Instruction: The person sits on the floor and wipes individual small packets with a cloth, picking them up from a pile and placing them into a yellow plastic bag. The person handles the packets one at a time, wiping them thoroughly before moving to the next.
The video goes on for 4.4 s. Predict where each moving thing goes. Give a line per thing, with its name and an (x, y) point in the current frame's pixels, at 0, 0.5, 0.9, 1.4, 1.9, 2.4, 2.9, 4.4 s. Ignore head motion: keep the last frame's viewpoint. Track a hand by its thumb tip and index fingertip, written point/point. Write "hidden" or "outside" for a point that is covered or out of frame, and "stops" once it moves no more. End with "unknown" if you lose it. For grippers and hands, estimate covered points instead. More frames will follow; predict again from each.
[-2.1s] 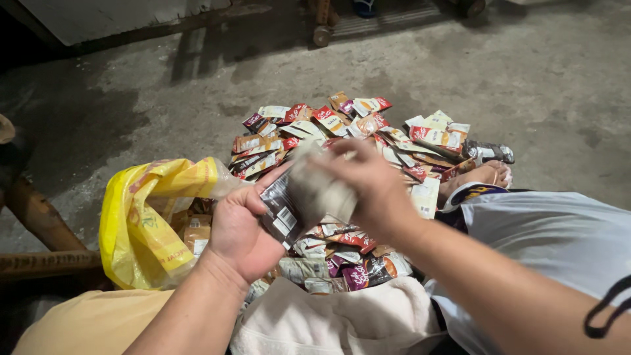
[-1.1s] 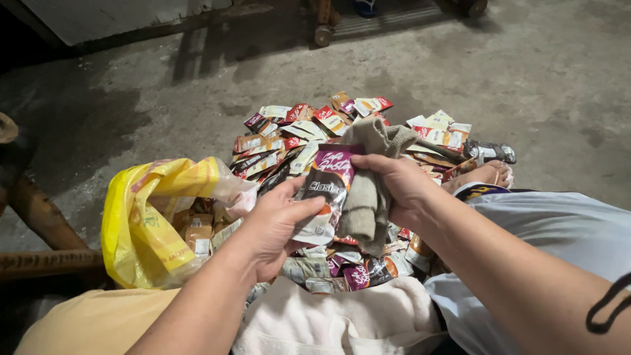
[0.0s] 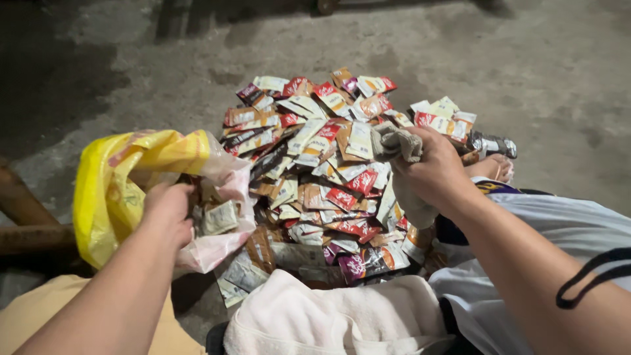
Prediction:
grey-beige wiping cloth: (402, 158) (385, 163) (377, 160) (372, 163) (365, 168) (304, 228) (331, 188) (394, 173)
purple and black Clasico coffee packet: (239, 198) (180, 200) stops
red and tan Brown coffee packet: (317, 197) (317, 197) (321, 199) (326, 202) (331, 205) (321, 154) (340, 134) (337, 160)
left hand: (198, 184)/(199, 176) (309, 195)/(308, 197) (328, 190)/(321, 192) (310, 189)/(307, 194) (324, 202)/(326, 200) (282, 188)/(299, 170) (310, 190)/(313, 140) (284, 142)/(333, 137)
right hand: (392, 159)/(389, 142) (377, 166)/(373, 155) (374, 166)/(366, 147) (369, 169)/(363, 151) (363, 174)/(360, 163) (321, 239)/(295, 197) (340, 202)/(327, 154) (391, 126)/(365, 130)

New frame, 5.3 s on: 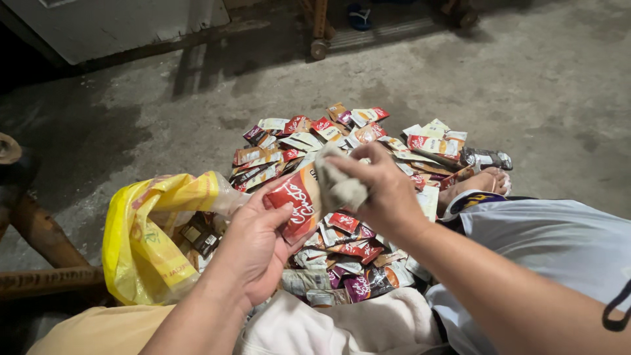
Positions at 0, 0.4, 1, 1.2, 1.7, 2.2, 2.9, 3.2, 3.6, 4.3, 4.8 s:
grey-beige wiping cloth: (338, 181) (341, 182) (348, 171) (312, 202) (348, 172) (345, 179) (345, 181) (324, 215) (362, 204) (380, 188) (374, 182)
red and tan Brown coffee packet: (304, 197) (301, 197) (300, 188) (285, 187) (292, 182) (298, 196) (291, 196) (305, 230) (266, 223) (200, 243) (200, 243)
red and cream White coffee packet: (343, 223) (343, 223) (343, 223) (343, 223) (343, 223) (343, 223) (343, 223) (343, 223) (343, 223) (343, 223) (340, 207)
left hand: (287, 205)/(291, 177) (283, 207)/(287, 180) (281, 204)/(284, 176) (273, 186)/(291, 175) (253, 184)/(266, 170) (265, 192)/(281, 181) (262, 196)/(275, 185) (289, 217)/(302, 214) (229, 219)/(239, 212) (295, 214)/(296, 211) (337, 205)/(339, 208)
right hand: (331, 195)/(321, 157) (331, 198)/(322, 159) (345, 181)/(333, 151) (309, 223)/(294, 181) (341, 186)/(334, 158) (343, 191)/(336, 162) (346, 197)/(333, 178) (332, 236)/(313, 210) (361, 219)/(349, 197) (371, 197)/(374, 185) (363, 189)/(369, 178)

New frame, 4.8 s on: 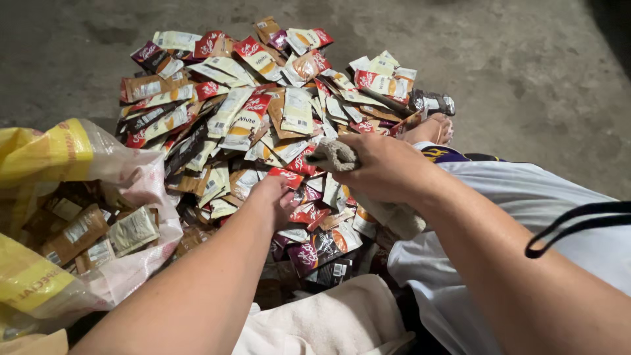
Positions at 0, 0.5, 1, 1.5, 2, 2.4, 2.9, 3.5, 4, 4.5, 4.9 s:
grey-beige wiping cloth: (345, 166) (333, 170) (309, 217) (299, 256) (287, 294) (282, 303) (283, 276) (298, 234) (295, 259) (306, 246) (353, 250)
red and cream White coffee packet: (287, 179) (282, 182) (258, 192) (243, 264) (235, 306) (226, 296) (248, 309) (250, 295) (237, 272) (227, 266) (294, 215)
left hand: (284, 179)/(285, 182) (270, 178)/(264, 177) (250, 203)/(251, 203) (186, 260)/(256, 228) (218, 261)/(266, 251) (221, 237)/(281, 237) (222, 245)/(277, 238) (221, 237)/(275, 231) (198, 229)/(253, 226) (180, 237)/(242, 218) (303, 255)/(290, 187)
right hand: (331, 177)/(336, 158) (321, 189)/(322, 160) (296, 254)/(296, 201) (300, 288)/(270, 232) (297, 305)/(256, 286) (304, 318)/(255, 298) (299, 281)/(263, 252) (304, 257)/(269, 225) (302, 274)/(262, 254) (313, 260)/(282, 239) (337, 169)/(298, 194)

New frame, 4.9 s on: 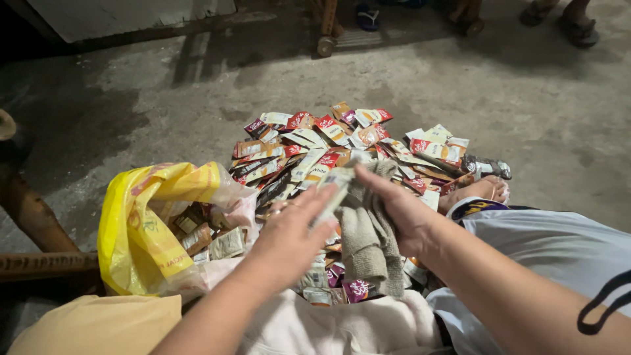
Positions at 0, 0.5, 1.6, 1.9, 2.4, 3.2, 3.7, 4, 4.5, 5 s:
grey-beige wiping cloth: (369, 229) (382, 239) (368, 219) (377, 168) (352, 182) (345, 194) (354, 196) (318, 217) (378, 224) (379, 204)
red and cream White coffee packet: (330, 197) (335, 251) (331, 189) (315, 195) (301, 213) (294, 215) (299, 221) (282, 221) (328, 220) (320, 208)
left hand: (334, 223)/(330, 185) (339, 183)/(340, 151) (316, 193)/(324, 193) (305, 199)/(303, 195) (296, 213)/(299, 206) (289, 218)/(293, 206) (291, 222)/(297, 209) (293, 220)/(299, 209) (307, 240)/(334, 214) (262, 192)/(291, 201)
right hand: (359, 173)/(335, 190) (344, 211)/(336, 203) (365, 176)/(348, 183) (367, 180)/(367, 150) (353, 201)/(339, 171) (344, 209)/(329, 181) (354, 210)/(338, 181) (329, 231)/(310, 200) (369, 167)/(347, 186) (362, 182)/(349, 185)

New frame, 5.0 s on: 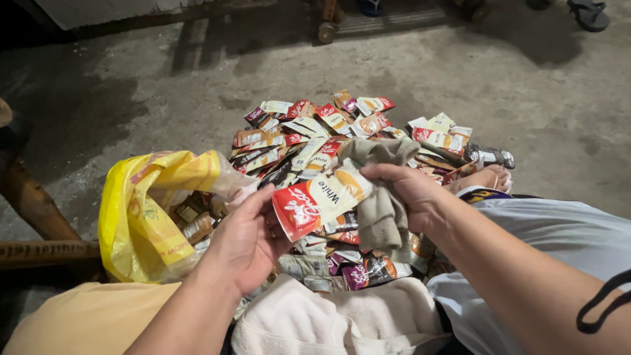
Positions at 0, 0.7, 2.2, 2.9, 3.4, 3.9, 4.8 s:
grey-beige wiping cloth: (381, 195) (350, 203) (355, 189) (374, 203) (324, 230) (315, 247) (330, 208)
red and cream White coffee packet: (321, 198) (302, 210) hidden hidden hidden hidden hidden
red and cream White coffee packet: (303, 269) (303, 269) (314, 229) (315, 157) (322, 165) (319, 173) (300, 200)
left hand: (262, 182)/(292, 192) (273, 209)/(281, 203) (310, 213)/(310, 206) (291, 155)/(315, 142) (299, 187)/(317, 154) (298, 196)/(317, 164) (287, 206)/(308, 173)
right hand: (364, 172)/(351, 176) (351, 217)/(339, 192) (347, 199)/(350, 180) (340, 178)/(336, 177) (335, 230)/(317, 211) (334, 233)/(307, 220) (324, 201)/(312, 194)

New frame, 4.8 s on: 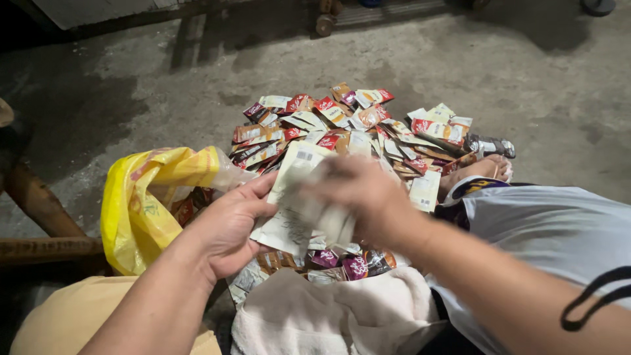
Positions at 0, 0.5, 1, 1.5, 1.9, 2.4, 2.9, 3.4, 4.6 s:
grey-beige wiping cloth: (323, 205) (345, 167) (351, 182) (345, 173) (319, 212) (328, 193) (330, 193) (380, 162) (367, 168)
red and cream White coffee packet: (294, 197) (294, 193) (304, 231) (299, 204) (305, 185) (303, 190) (305, 198) (206, 197) (193, 213)
purple and black coffee packet: hidden hidden hidden (347, 213) (347, 213) (347, 213) (347, 213) (347, 213) (336, 192)
left hand: (283, 203)/(303, 171) (280, 216)/(298, 177) (294, 211)/(313, 213) (272, 199)/(308, 195) (279, 180)/(310, 176) (283, 176)/(313, 175) (285, 186)/(316, 181) (195, 186)/(210, 180) (334, 204)/(338, 202)
right hand: (318, 199)/(306, 192) (339, 196)/(335, 155) (347, 195)/(349, 176) (346, 190)/(334, 159) (323, 224)/(300, 198) (332, 203)/(313, 182) (335, 208)/(317, 182) (381, 171)/(375, 150) (367, 174)/(360, 163)

